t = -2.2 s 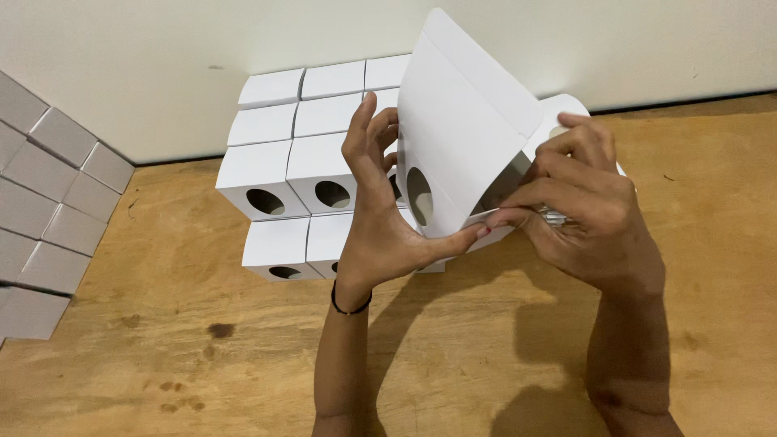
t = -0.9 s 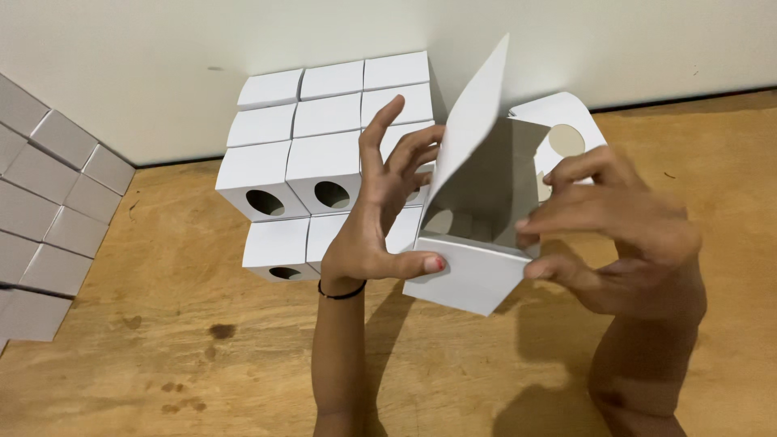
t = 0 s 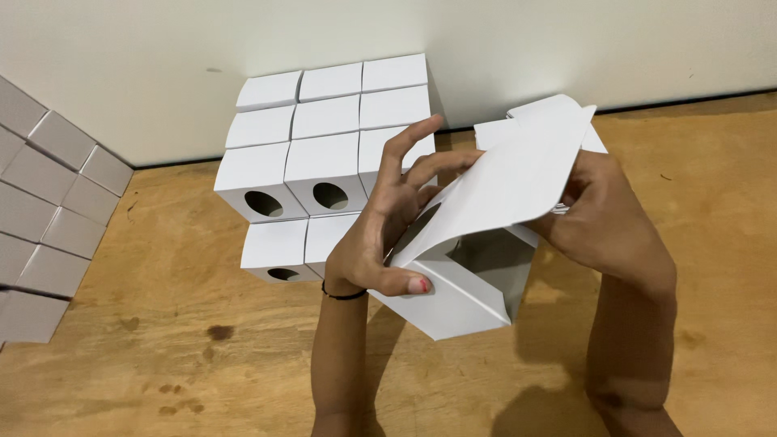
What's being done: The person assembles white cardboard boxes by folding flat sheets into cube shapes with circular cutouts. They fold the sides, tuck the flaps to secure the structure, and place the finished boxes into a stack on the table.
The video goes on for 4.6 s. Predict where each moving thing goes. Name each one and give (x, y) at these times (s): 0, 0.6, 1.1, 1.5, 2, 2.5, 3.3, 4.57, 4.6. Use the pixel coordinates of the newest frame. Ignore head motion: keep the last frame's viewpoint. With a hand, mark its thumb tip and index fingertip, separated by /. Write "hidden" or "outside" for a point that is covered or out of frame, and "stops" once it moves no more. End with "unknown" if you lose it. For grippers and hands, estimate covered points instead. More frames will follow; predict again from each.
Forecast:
white cardboard box with round cutout: (467, 243) (477, 236) (484, 235) (487, 238) (478, 224) (478, 220) (473, 206) (494, 224) (494, 221)
left hand: (425, 283)/(433, 121) (439, 279)/(457, 132) (461, 271)/(492, 179) (463, 274)/(494, 177) (448, 269)/(474, 157) (452, 277)/(467, 154) (453, 268)/(454, 147) (407, 185)/(427, 159) (406, 186)/(426, 167)
right hand: (512, 204)/(515, 193) (509, 203)/(511, 189) (495, 181)/(496, 163) (496, 186)/(496, 166) (512, 192)/(511, 168) (521, 193)/(517, 166) (529, 187)/(523, 154) (525, 273)/(532, 140) (527, 274)/(529, 148)

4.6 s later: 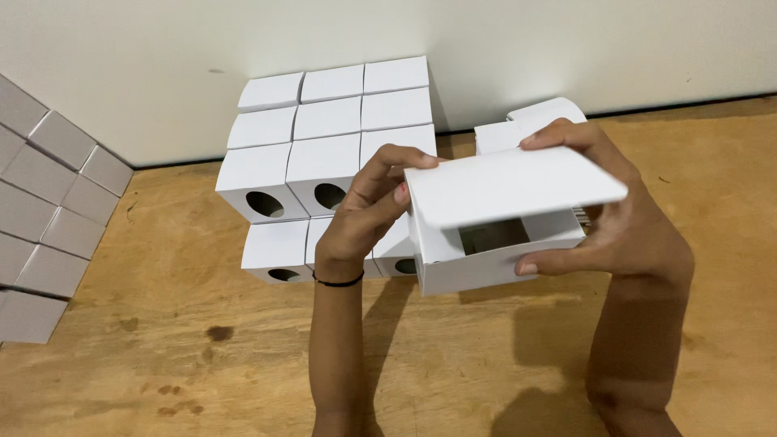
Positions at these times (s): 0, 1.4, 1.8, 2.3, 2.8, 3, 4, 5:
white cardboard box with round cutout: (495, 222) (474, 177) (471, 171) (468, 171) (480, 170) (480, 169) (475, 185) (483, 187)
left hand: (408, 187)/(427, 168) (434, 206)/(439, 157) (467, 202)/(464, 198) (468, 208)/(467, 203) (468, 207)/(481, 198) (468, 204)/(480, 204) (418, 178)/(422, 190) (415, 166)/(419, 183)
right hand: (528, 274)/(530, 149) (533, 188)/(513, 158) (497, 198)/(511, 193) (480, 206)/(491, 206) (493, 194)/(498, 195) (492, 187)/(499, 195) (541, 155)/(519, 153) (560, 122)/(537, 125)

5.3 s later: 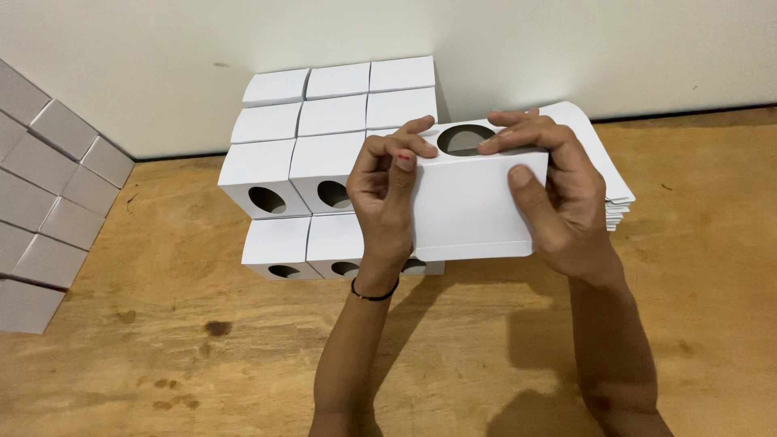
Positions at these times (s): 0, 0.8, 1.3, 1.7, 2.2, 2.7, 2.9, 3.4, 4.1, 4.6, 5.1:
white cardboard box with round cutout: (474, 192) (464, 190) (507, 151) (491, 194) (482, 200) (501, 197) (507, 202) (505, 204) (505, 206) (500, 206) (492, 202)
left hand: (409, 154)/(412, 165) (401, 146)/(393, 157) (473, 248)/(437, 113) (465, 216)/(447, 157) (445, 171)/(444, 149) (455, 184)/(464, 172) (467, 209)/(476, 184) (470, 199)/(474, 173) (494, 208)/(490, 200) (470, 203)/(484, 207) (444, 193)/(466, 194)
right hand: (517, 170)/(505, 146) (482, 258)/(507, 106) (541, 196)/(552, 68) (540, 232)/(540, 100) (524, 170)/(515, 150) (547, 179)/(542, 177) (553, 197)/(549, 190) (529, 187)/(534, 172) (501, 209)/(515, 199) (494, 201)/(504, 201) (508, 192)/(509, 193)

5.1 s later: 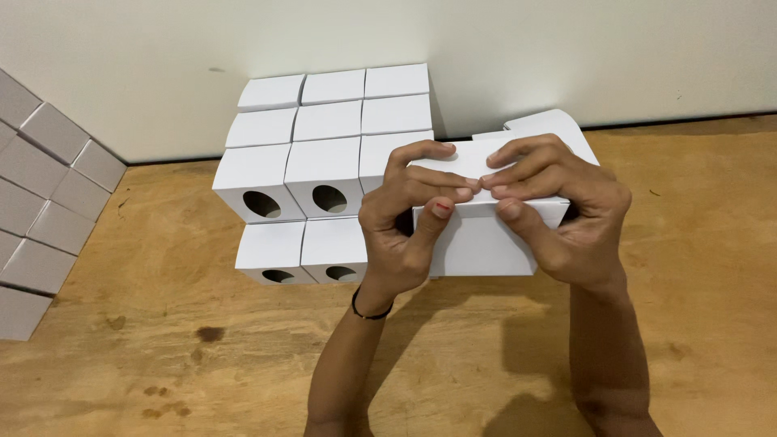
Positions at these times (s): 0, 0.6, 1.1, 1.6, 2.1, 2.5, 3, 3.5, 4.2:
white cardboard box with round cutout: (486, 206) (484, 207) (491, 189) (482, 194) (479, 196) (473, 193) (474, 183) (480, 163) (438, 158)
left hand: (439, 197)/(461, 198) (413, 193)/(454, 191) (463, 185)/(434, 112) (486, 208)/(443, 114) (486, 225)/(442, 116) (477, 211)/(448, 127) (455, 191)/(437, 132) (428, 166)/(406, 105) (397, 191)/(403, 129)
right hand: (502, 196)/(502, 197) (539, 186)/(515, 192) (581, 169)/(542, 175) (486, 208)/(494, 173) (508, 198)/(494, 179) (499, 211)/(483, 185) (492, 202)/(491, 164) (508, 201)/(556, 95) (504, 164)/(520, 84)

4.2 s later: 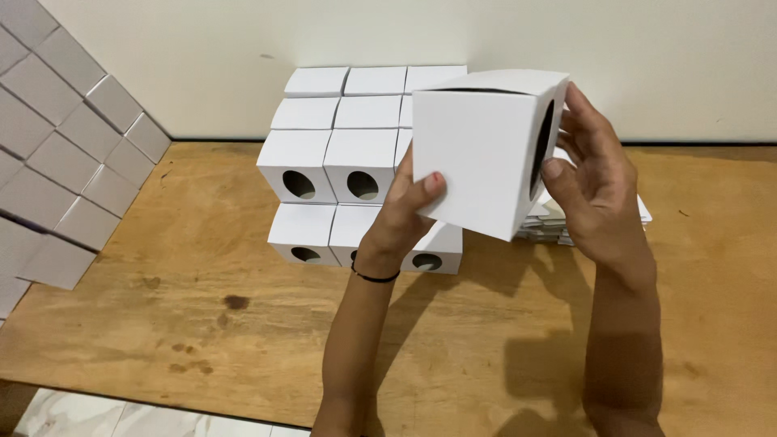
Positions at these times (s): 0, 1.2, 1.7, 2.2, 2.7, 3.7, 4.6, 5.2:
white cardboard box with round cutout: (486, 152) (233, 225) (224, 225) (226, 225) (233, 221) (240, 216) (245, 217) (230, 229)
left hand: (445, 179)/(452, 123) (260, 230)/(267, 202) (259, 228)/(260, 198) (257, 227)/(255, 198) (260, 227)/(259, 199) (267, 229)/(271, 207) (265, 231)/(268, 208) (232, 251)/(218, 218)
right hand: (551, 161)/(574, 87) (324, 240)/(330, 205) (323, 236)/(327, 202) (321, 235)/(326, 204) (322, 240)/(328, 204) (324, 244)/(331, 207) (329, 243)/(342, 215) (328, 236)/(338, 221)

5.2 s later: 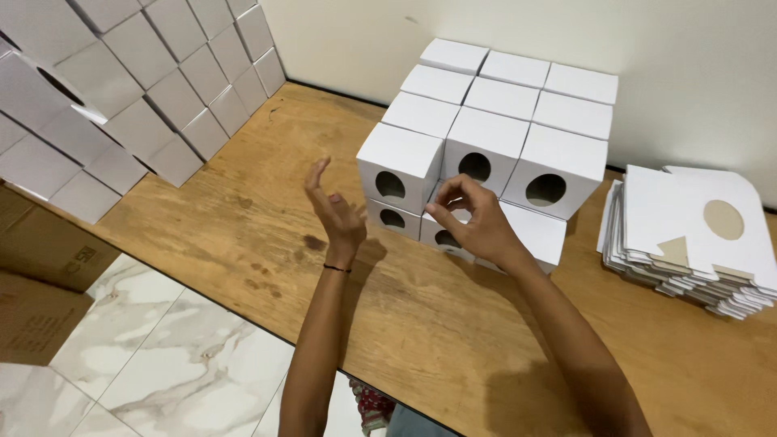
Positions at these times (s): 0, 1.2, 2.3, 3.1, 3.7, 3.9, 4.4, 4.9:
flat white box blank with round cutout: (702, 220) (567, 153) (665, 111) (765, 162) (741, 216) (740, 213) (753, 164) (769, 161)
left hand: (337, 196)/(329, 162) (563, 172)/(557, 153) (629, 149)/(558, 108) (724, 216)/(774, 170) (744, 253)/outside (747, 244)/(762, 84) (707, 184)/(717, 130) (691, 122)/(654, 160)
right hand: (428, 208)/(440, 196) (603, 168)/(629, 157) (737, 149)/(731, 148) (696, 228)/outside (679, 285)/(710, 193) (701, 283)/(730, 184) (755, 232)/outside outside

